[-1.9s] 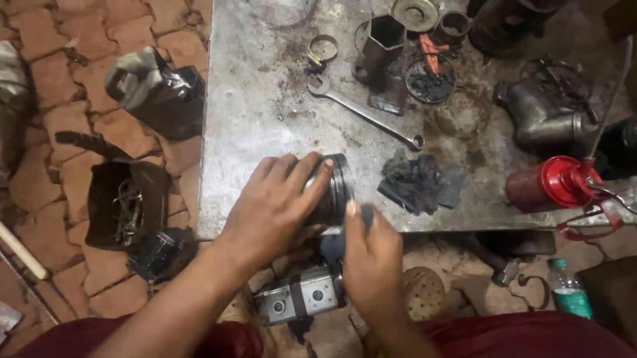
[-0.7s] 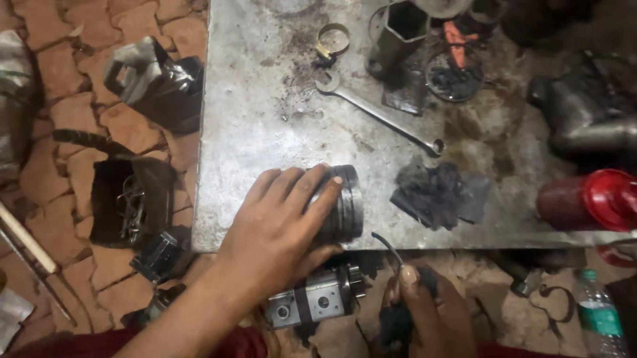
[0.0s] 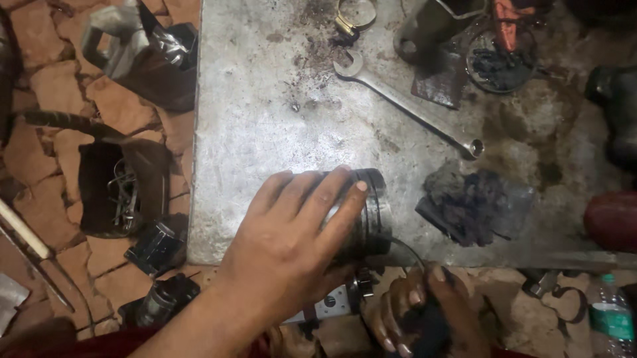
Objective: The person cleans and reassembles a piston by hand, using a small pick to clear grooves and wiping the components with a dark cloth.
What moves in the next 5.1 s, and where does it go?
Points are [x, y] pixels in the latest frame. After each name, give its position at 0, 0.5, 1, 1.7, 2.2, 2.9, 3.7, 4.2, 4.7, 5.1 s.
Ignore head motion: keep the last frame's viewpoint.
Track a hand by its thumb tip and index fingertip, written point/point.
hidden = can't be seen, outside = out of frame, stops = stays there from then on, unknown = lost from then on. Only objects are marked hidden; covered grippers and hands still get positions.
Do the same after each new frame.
grooved metal piston: [355, 215] [349, 211] [347, 213] [344, 212] [351, 215] [340, 190] [343, 229] stops
thin curved metal pick: [410, 251] [393, 239] [390, 244] [388, 246] [402, 243] [381, 235] [386, 254] [373, 251] [375, 248] [376, 237]
dark blue cloth: [426, 324] [424, 311] [426, 321] [416, 326] [403, 322] [390, 303] [391, 302] [362, 291] [363, 289] [363, 279]
left hand: [350, 272]/[359, 186] [372, 249]/[357, 180] [372, 248]/[359, 183] [365, 255]/[368, 233] [344, 232]/[354, 223] [363, 230]/[345, 141] [341, 285]/[339, 184] [341, 279]/[344, 177] [348, 275]/[343, 179] [346, 281]/[337, 192]
right hand: [441, 264]/[417, 293] [418, 249]/[406, 279] [421, 254]/[409, 285] [418, 256]/[401, 288] [438, 271]/[403, 278] [411, 267]/[389, 268] [403, 278]/[389, 280] [375, 276]/[369, 271] [370, 270]/[369, 268] [375, 261]/[370, 266]

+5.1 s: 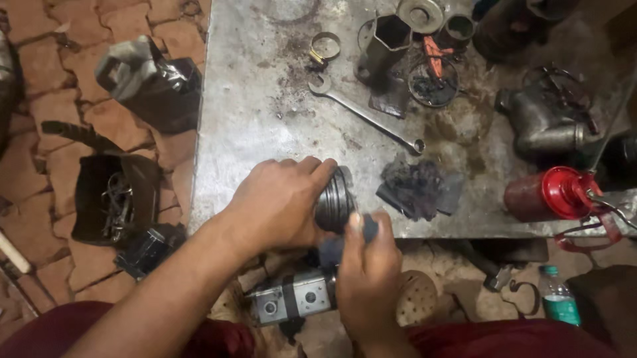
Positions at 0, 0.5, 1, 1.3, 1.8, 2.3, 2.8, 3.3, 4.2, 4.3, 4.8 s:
grooved metal piston: [328, 199] [332, 199] [333, 194] [332, 195] [332, 191] [330, 187] stops
thin curved metal pick: [354, 206] [357, 208] [357, 218] [358, 211] [359, 225] [359, 223] [361, 209] [359, 201] [359, 212] [356, 213] [358, 206]
dark blue cloth: [346, 240] [347, 244] [349, 253] [349, 246] [352, 259] [353, 258] [354, 240] [349, 236] [349, 250] [351, 248] [349, 238]
left hand: [333, 242]/[324, 173] [332, 240]/[325, 171] [338, 236]/[319, 170] [335, 233]/[320, 174] [336, 232]/[320, 170] [336, 222]/[319, 161] [336, 216]/[316, 168] [334, 226]/[321, 164] [329, 224]/[314, 164] stops
right hand: [354, 222]/[351, 231] [355, 223]/[357, 228] [354, 232]/[357, 236] [357, 226]/[357, 232] [357, 237]/[365, 236] [360, 237]/[362, 246] [361, 225]/[364, 214] [359, 217]/[364, 208] [356, 227]/[362, 217] [358, 226]/[364, 218] [358, 219]/[364, 207]

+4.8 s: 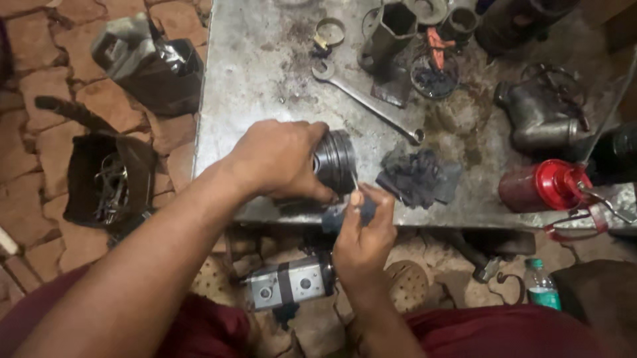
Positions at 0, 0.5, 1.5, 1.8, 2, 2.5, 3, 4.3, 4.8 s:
thin curved metal pick: [355, 183] [356, 171] [358, 152] [359, 182] [358, 182] [357, 170] [358, 177] [355, 169] [362, 176]
dark blue cloth: [346, 214] [346, 204] [348, 195] [349, 216] [348, 217] [347, 205] [350, 206] [349, 198] [354, 209]
right hand: [355, 196]/[361, 185] [354, 184]/[358, 179] [365, 171]/[365, 165] [360, 196]/[366, 189] [358, 196]/[365, 187] [356, 187]/[359, 180] [357, 187]/[364, 182] [355, 177]/[362, 173] [362, 194]/[368, 182]

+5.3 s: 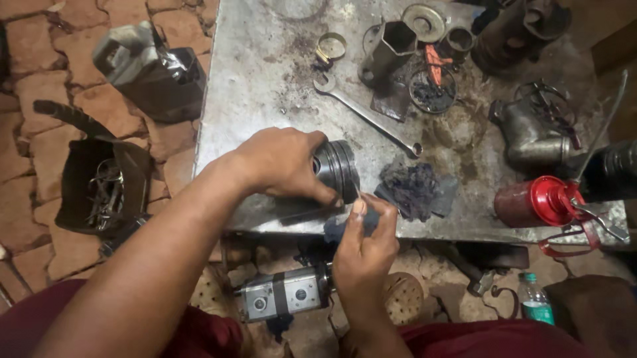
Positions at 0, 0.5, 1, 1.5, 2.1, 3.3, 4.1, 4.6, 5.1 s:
grooved metal piston: [332, 171] [331, 183] [325, 181] [315, 177] [311, 172] [309, 181] [310, 169] stops
thin curved metal pick: [357, 191] [358, 184] [359, 192] [345, 202] [335, 201] [333, 181] [327, 203] [326, 201] [337, 185]
dark blue cloth: [348, 224] [344, 217] [358, 233] [339, 236] [325, 237] [323, 214] [322, 236] [325, 236] [334, 218]
left hand: [328, 203]/[312, 155] [325, 218]/[314, 166] [318, 219]/[308, 160] [315, 218]/[308, 145] [315, 209]/[300, 149] [303, 204]/[305, 156] [314, 205]/[297, 142] [311, 205]/[295, 145] [313, 207]/[301, 137]
right hand: [357, 206]/[362, 198] [355, 195]/[357, 192] [367, 206]/[364, 208] [343, 217]/[348, 209] [333, 214]/[338, 209] [332, 194]/[337, 191] [329, 219]/[335, 207] [330, 213]/[330, 211] [343, 193]/[341, 192]

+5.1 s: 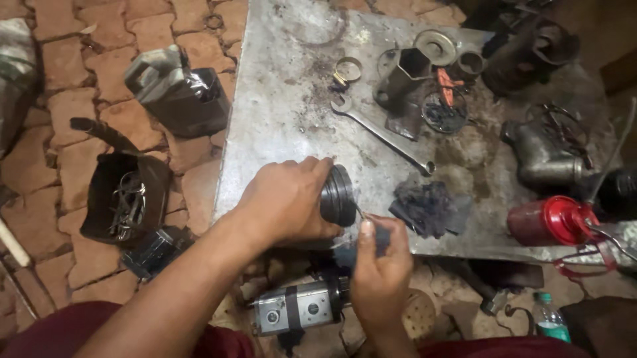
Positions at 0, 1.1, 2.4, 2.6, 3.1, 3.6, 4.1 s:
grooved metal piston: [331, 196] [333, 194] [333, 202] [333, 205] [339, 207] [337, 200] [337, 188]
thin curved metal pick: [360, 213] [357, 223] [356, 208] [356, 201] [386, 186] [369, 197] [367, 208]
dark blue cloth: [356, 246] [350, 254] [347, 239] [347, 231] [383, 222] [398, 217] [374, 236]
left hand: [335, 233]/[325, 165] [336, 229]/[322, 169] [331, 235]/[330, 171] [327, 223]/[338, 180] [333, 250]/[339, 175] [334, 242]/[335, 170] [345, 225]/[323, 154]
right hand: [366, 222]/[364, 220] [358, 229]/[361, 230] [356, 218]/[360, 217] [355, 209]/[359, 211] [392, 194]/[387, 196] [378, 206]/[376, 197] [372, 221]/[374, 208]

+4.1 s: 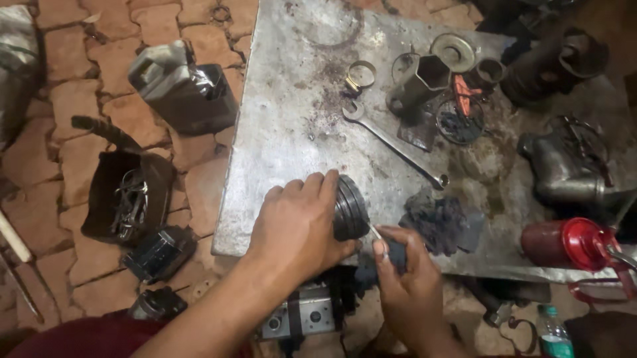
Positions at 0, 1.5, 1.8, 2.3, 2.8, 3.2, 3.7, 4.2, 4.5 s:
grooved metal piston: [342, 209] [340, 223] [339, 218] [347, 209] [346, 212] [341, 209] [341, 205] [335, 203] [341, 206]
thin curved metal pick: [374, 231] [386, 208] [382, 208] [375, 216] [375, 236] [368, 226] [369, 212] [361, 218] [368, 223]
dark blue cloth: [380, 262] [414, 251] [411, 251] [395, 250] [381, 266] [371, 260] [370, 244] [363, 250] [368, 257]
left hand: [350, 249]/[329, 171] [343, 212]/[354, 196] [349, 201]/[355, 187] [366, 237]/[351, 159] [354, 253]/[331, 183] [355, 244]/[320, 197] [352, 242]/[316, 195] [354, 231]/[316, 186] [348, 244]/[320, 179]
right hand: [378, 245]/[381, 231] [416, 220]/[404, 219] [414, 221]/[401, 220] [390, 233]/[384, 227] [380, 251]/[378, 241] [372, 236]/[373, 229] [373, 224]/[375, 223] [368, 230]/[370, 227] [372, 241]/[376, 232]

